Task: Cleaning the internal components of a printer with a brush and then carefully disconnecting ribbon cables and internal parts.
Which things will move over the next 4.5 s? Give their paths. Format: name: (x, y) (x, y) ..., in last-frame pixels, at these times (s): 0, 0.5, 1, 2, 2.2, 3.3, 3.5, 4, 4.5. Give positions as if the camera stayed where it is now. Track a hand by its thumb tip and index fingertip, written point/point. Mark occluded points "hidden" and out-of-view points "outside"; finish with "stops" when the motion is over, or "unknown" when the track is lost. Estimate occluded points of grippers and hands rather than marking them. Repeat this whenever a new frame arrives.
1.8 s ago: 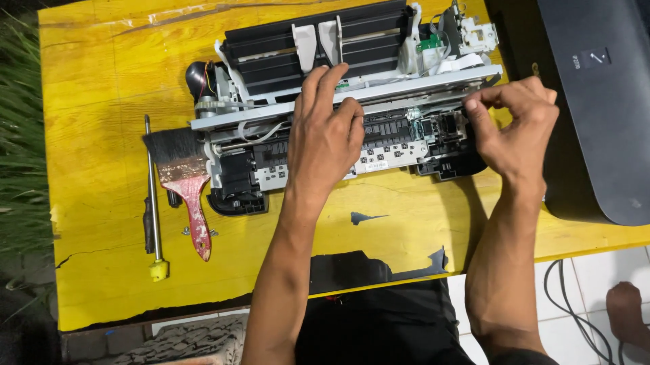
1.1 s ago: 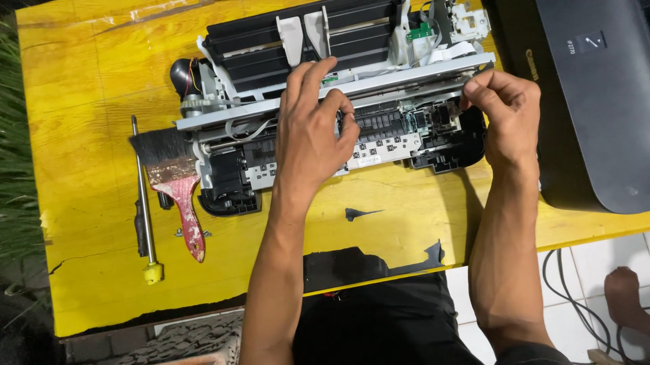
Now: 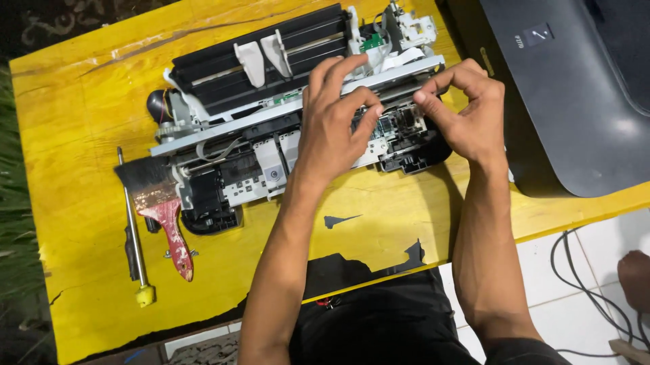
left hand: (379, 109)/(372, 113) (375, 98)/(368, 105) (382, 104)/(366, 115) (382, 120)/(374, 121) (376, 125)/(370, 123) (327, 171)/(322, 162) (256, 223)/(249, 215) (156, 276)/(125, 272) (173, 269)/(138, 265)
right hand: (416, 99)/(426, 95) (422, 84)/(427, 52) (393, 91)/(393, 87) (419, 91)/(407, 97) (403, 103)/(386, 75) (366, 128)/(357, 120) (364, 125)/(353, 119) (275, 220)/(265, 221) (209, 273)/(207, 275)

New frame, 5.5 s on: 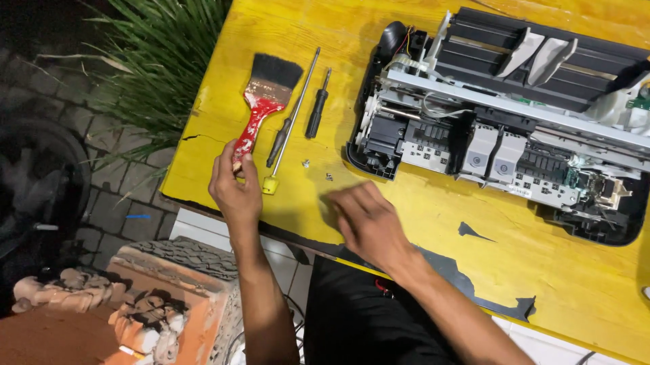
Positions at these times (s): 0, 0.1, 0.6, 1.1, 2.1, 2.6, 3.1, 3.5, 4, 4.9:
long yellow-handled screwdriver: (294, 120) (294, 120) (301, 122) (310, 117) (374, 133) (385, 181) (382, 191) (378, 191) (363, 188) (357, 181)
left hand: (245, 156)/(235, 140) (248, 158)/(238, 142) (274, 166)/(255, 149) (304, 163)/(301, 150) (350, 204)/(353, 199) (379, 247)/(379, 219) (305, 206)/(302, 195) (335, 174)/(336, 167) (366, 205)/(358, 190) (361, 210)/(353, 192)
right hand: (335, 205)/(327, 195) (312, 189)/(299, 176) (293, 167)/(283, 156) (303, 156)/(293, 137) (350, 170)/(345, 146) (377, 201)/(369, 181) (379, 185)/(372, 175) (376, 187)/(372, 179) (364, 178)/(359, 170) (357, 169)/(353, 165)

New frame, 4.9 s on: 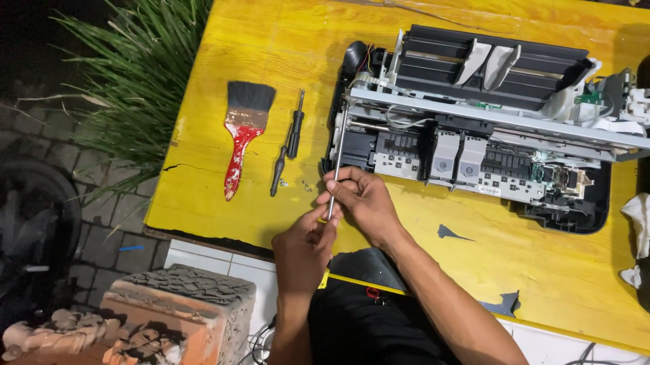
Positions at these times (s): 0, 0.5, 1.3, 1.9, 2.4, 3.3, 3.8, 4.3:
long yellow-handled screwdriver: (334, 193) (334, 196) (333, 189) (325, 166) (326, 160) (325, 200) (327, 204) (332, 204)
left hand: (335, 222)/(327, 205) (340, 242)/(320, 210) (334, 238)/(329, 224) (330, 149)/(329, 141) (337, 146)/(335, 140) (341, 125)/(355, 136) (336, 126)/(355, 131) (348, 115)/(345, 123)
right hand: (330, 182)/(326, 178) (332, 183)/(325, 179) (371, 114)/(358, 85) (378, 113)/(356, 96) (385, 109)/(361, 91) (343, 163)/(350, 156) (338, 178)/(334, 191) (336, 177)/(338, 187)

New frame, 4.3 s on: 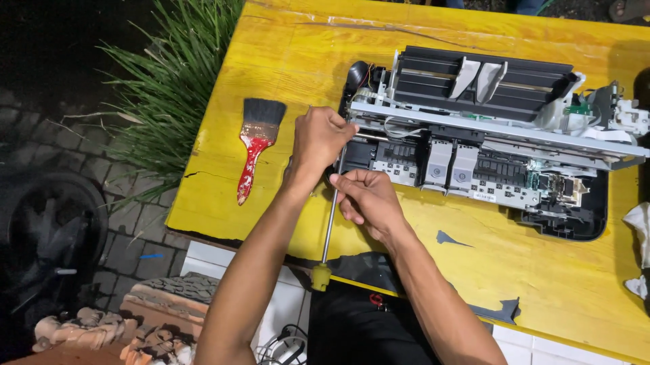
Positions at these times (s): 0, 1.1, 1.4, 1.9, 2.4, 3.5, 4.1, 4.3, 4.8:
left hand: (349, 125)/(346, 132) (350, 125)/(344, 135) (354, 130)/(344, 137) (344, 133)/(344, 146) (346, 131)/(344, 141) (348, 132)/(349, 149) (342, 128)/(345, 141) (346, 131)/(348, 142) (347, 131)/(352, 145)
right hand: (336, 179)/(338, 189) (340, 172)/(336, 180) (340, 173)/(335, 178) (343, 170)/(335, 176) (339, 170)/(338, 173) (338, 174)/(335, 171) (339, 173)/(337, 172) (338, 176)/(337, 171) (335, 175)/(333, 176)

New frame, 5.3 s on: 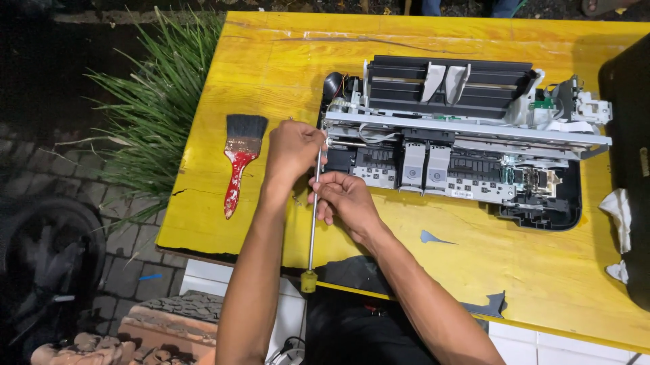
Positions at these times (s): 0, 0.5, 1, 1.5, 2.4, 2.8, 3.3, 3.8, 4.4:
long yellow-handled screwdriver: (315, 210) (317, 204) (353, 248) (342, 247) (342, 247) (342, 248) (342, 249) (345, 248) (415, 243)
left hand: (322, 138)/(326, 142) (289, 123)/(301, 123) (291, 170)/(296, 163) (257, 208)/(261, 203) (276, 208)/(270, 201) (277, 212)/(266, 203) (275, 208)/(271, 204) (274, 210)/(264, 201) (347, 211)/(340, 195)
right hand: (316, 185)/(312, 183) (315, 194)/(313, 191) (308, 194)/(305, 207) (301, 206)/(291, 204) (300, 205)/(295, 206) (301, 205)/(295, 208) (301, 206)/(296, 210) (305, 205)/(297, 206) (361, 220)/(354, 222)

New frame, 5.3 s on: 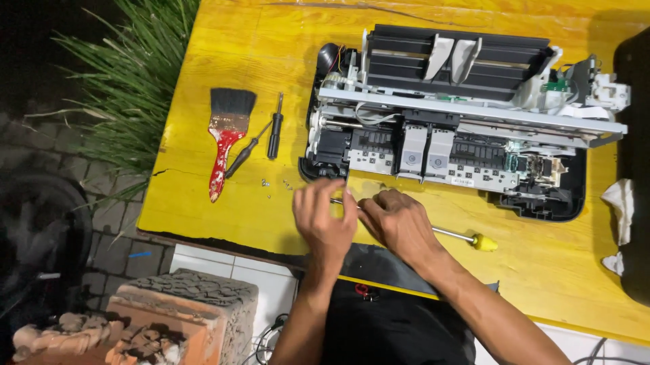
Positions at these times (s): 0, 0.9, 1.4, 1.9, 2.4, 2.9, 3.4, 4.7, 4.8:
long yellow-handled screwdriver: (414, 223) (404, 213) stops
left hand: (344, 186)/(345, 181) (317, 110)/(309, 93) (321, 101)/(305, 90) (318, 105)/(306, 93) (324, 106)/(311, 95) (326, 108)/(310, 96) (328, 106)/(316, 99) (319, 107)/(313, 99) (320, 106)/(314, 99)
right hand: (362, 206)/(372, 212) (368, 185)/(369, 182) (366, 104)/(352, 90) (370, 106)/(353, 91) (370, 104)/(353, 91) (374, 107)/(358, 92) stops

